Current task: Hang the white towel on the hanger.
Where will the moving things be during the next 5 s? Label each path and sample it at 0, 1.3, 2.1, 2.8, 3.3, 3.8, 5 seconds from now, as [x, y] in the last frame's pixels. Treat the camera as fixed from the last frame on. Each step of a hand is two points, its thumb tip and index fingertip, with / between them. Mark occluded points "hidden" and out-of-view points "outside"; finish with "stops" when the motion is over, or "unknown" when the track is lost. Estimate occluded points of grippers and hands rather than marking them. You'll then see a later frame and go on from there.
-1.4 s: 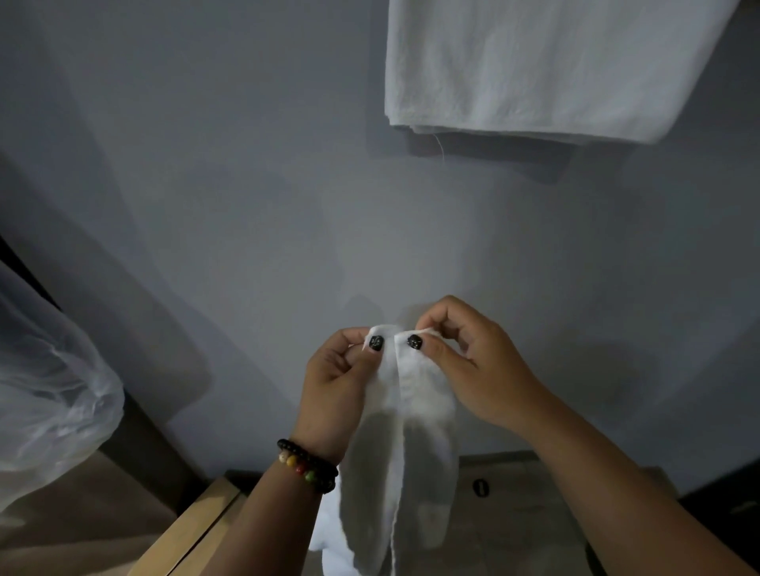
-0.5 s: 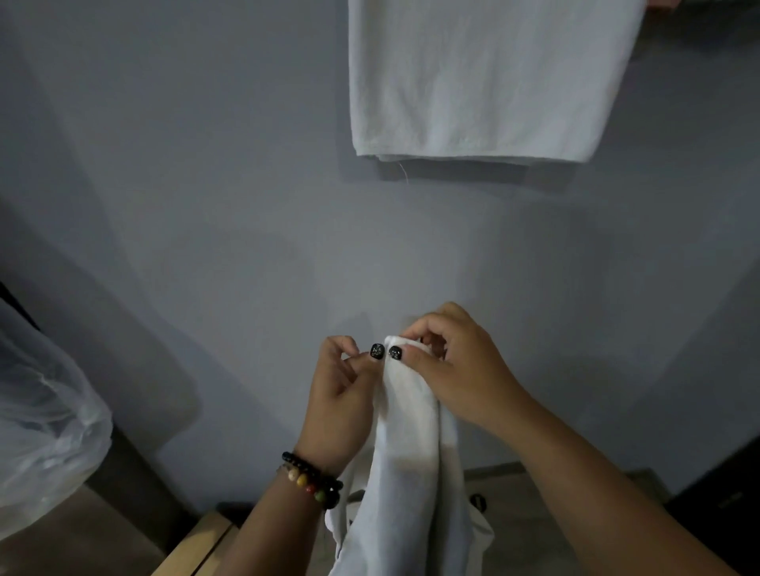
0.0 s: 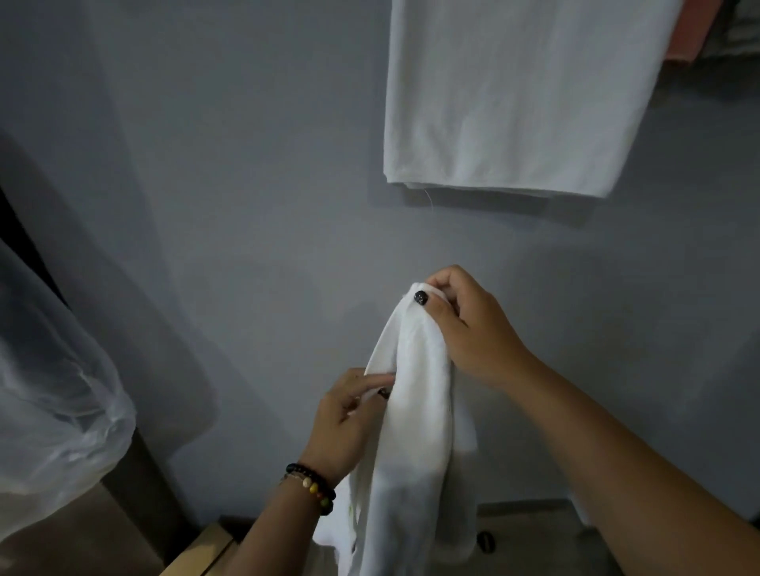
white towel: [410, 439] [471, 405] [507, 437] [448, 511] [416, 489] [444, 427] [404, 487]
left hand: [384, 395]/[402, 381] [438, 429]/[426, 450] [413, 401]/[402, 440] [441, 418]/[448, 426] [386, 444]/[377, 444] [375, 474]/[381, 473] [404, 414]/[396, 407]
right hand: [422, 292]/[423, 296] [514, 249]/[516, 253] [624, 271]/[632, 266] [440, 460]/[436, 440] [421, 391]/[441, 397] [488, 332]/[503, 344] [397, 419]/[399, 401]

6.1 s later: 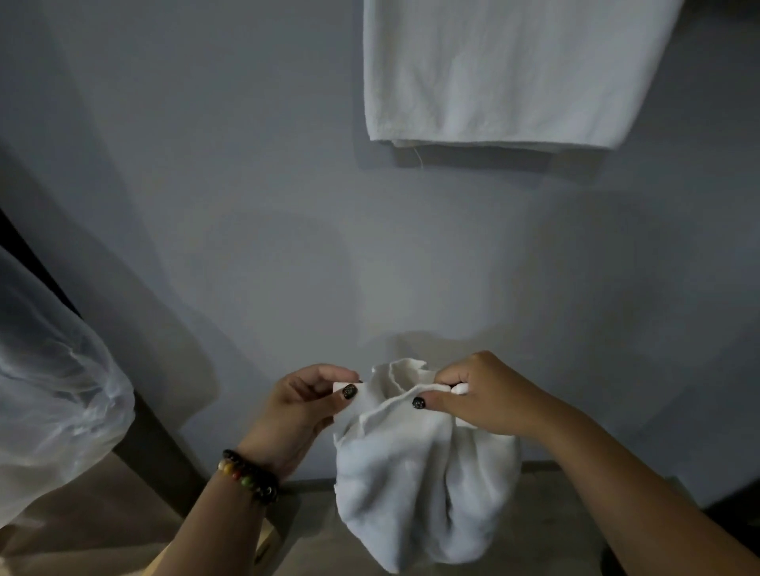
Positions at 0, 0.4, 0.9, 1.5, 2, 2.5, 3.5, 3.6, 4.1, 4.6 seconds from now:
white towel: [422, 469] [411, 473] [367, 502] [388, 420] [414, 339] [448, 349] [408, 344] [399, 348] [407, 344] [421, 347]
left hand: [360, 398]/[359, 383] [382, 392]/[370, 379] [345, 401]/[358, 401] [351, 317]/[346, 307] [250, 239]/[242, 234] [216, 340]/[213, 347] [438, 181]/[433, 171] [444, 177]/[440, 185] [403, 152]/[406, 167] [429, 109]/[409, 155]
right hand: [415, 400]/[469, 404] [397, 384]/[457, 393] [356, 410]/[408, 426] [386, 332]/[412, 316] [586, 256]/[591, 236] [555, 133]/[566, 153] [401, 85]/[455, 96] [409, 91]/[464, 105] [442, 222]/[461, 197] [436, 258]/[470, 243]

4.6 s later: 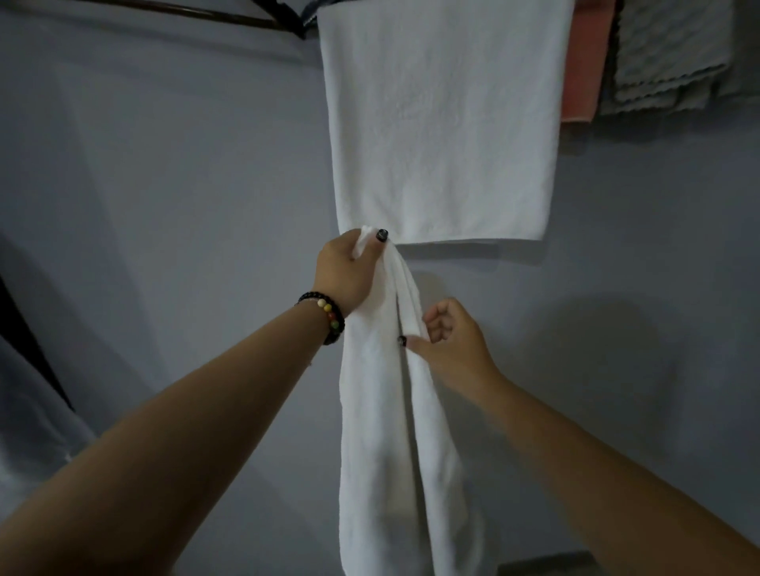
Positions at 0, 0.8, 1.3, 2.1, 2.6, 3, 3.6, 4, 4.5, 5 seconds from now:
white towel: [392, 422] [346, 394] [332, 403] [356, 409] [381, 382] [397, 377] [398, 400] [379, 404] [369, 386] [377, 374]
left hand: [380, 229]/[368, 262] [315, 185]/[317, 212] [283, 193]/[283, 218] [230, 210]/[239, 232] [180, 255]/[195, 277] [182, 282]/[196, 303] [217, 275]/[228, 298] [227, 265]/[243, 280] [288, 189]/[309, 210] [271, 124]/[276, 147]
right hand: [401, 340]/[426, 325] [405, 473]/[408, 466] [429, 510]/[424, 499] [519, 400]/[531, 405] [573, 286]/[589, 294] [600, 247]/[621, 251] [549, 253]/[561, 260] [511, 253]/[511, 240] [440, 219]/[426, 201] [481, 121]/[463, 122]

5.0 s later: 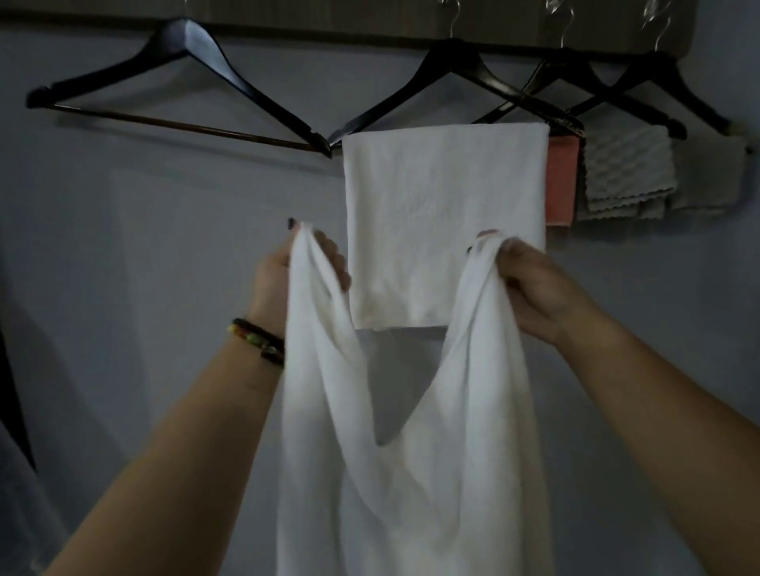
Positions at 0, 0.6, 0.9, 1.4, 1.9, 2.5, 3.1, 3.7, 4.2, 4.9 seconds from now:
white towel: [404, 469] [420, 502] [417, 542] [392, 545] [377, 518] [431, 540] outside outside outside outside
left hand: [309, 232]/[318, 255] [403, 371]/[424, 370] [415, 424]/[426, 396] [401, 433]/[348, 354] [338, 434]/[328, 426] [434, 504]/[449, 504] [409, 574]/outside outside outside outside
right hand: [495, 248]/[475, 241] [433, 417]/[436, 393] [414, 447]/[414, 431] [393, 449]/[377, 415] [378, 414]/[379, 387] [416, 422]/[417, 398] [503, 477]/[507, 454] [498, 523]/[498, 498] outside/[542, 556] outside

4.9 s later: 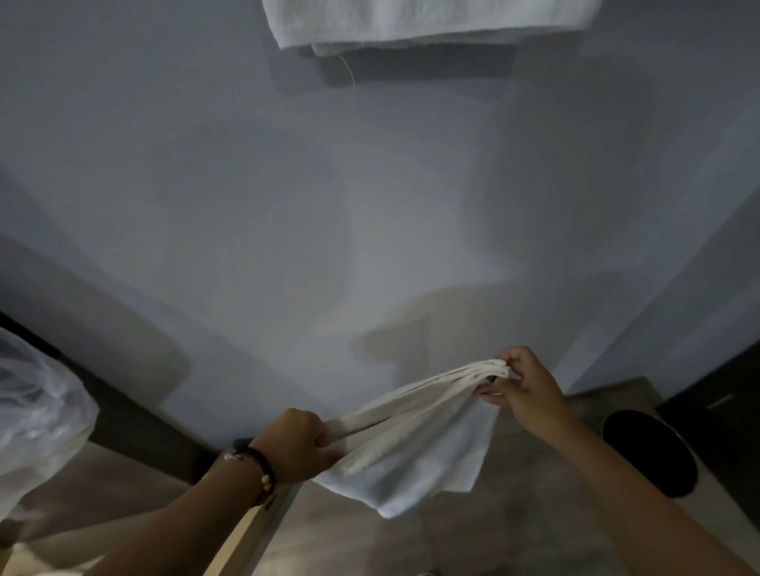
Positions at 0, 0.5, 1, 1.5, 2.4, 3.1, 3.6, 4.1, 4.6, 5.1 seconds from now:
white towel: [416, 439] [399, 435] [349, 414] [344, 391] [427, 425] [390, 412] [374, 341] [352, 279] [326, 275] [334, 356]
left hand: [345, 438]/[315, 445] [326, 433]/[346, 421] [249, 350]/[281, 350] [243, 341]/[267, 344] [342, 446]/[351, 454] [332, 398]/[338, 365] [275, 275]/[253, 241] [169, 56]/[151, 46] [56, 11]/[84, 50] [212, 138]/[275, 155]
right hand: [494, 382]/[499, 369] [487, 348]/[464, 359] [479, 342]/[444, 340] [469, 298]/[451, 290] [504, 315]/[490, 309] [506, 309]/[492, 303] [493, 218]/[486, 208] [518, 16]/[495, 9] outside [319, 150]/[387, 119]

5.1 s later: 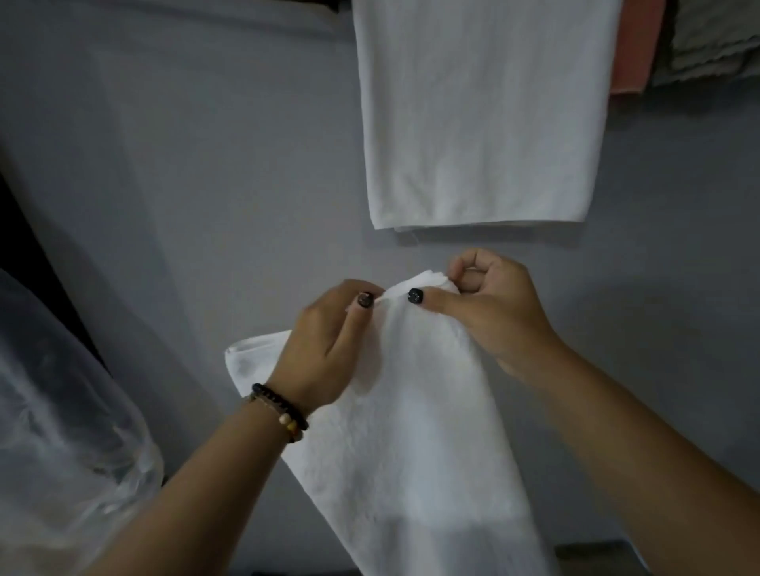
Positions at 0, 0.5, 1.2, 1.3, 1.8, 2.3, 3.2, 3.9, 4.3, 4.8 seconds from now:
white towel: [410, 428] [524, 489] [471, 428] [471, 436] [401, 421] [262, 361] [189, 148] [155, 118] [144, 128] [102, 177]
left hand: [360, 291]/[381, 297] [538, 341]/[508, 359] [424, 393]/[396, 360] [387, 409]/[359, 388] [297, 404]/[300, 400] [189, 279]/[198, 286] [52, 20]/[67, 35] outside outside [39, 21]/[52, 34]
right hand: [411, 298]/[450, 284] [537, 340]/[559, 340] [501, 329]/[523, 351] [489, 334]/[518, 358] [428, 324]/[452, 345] [370, 279]/[378, 301] [288, 100]/[301, 83] outside outside [238, 14]/[250, 34]

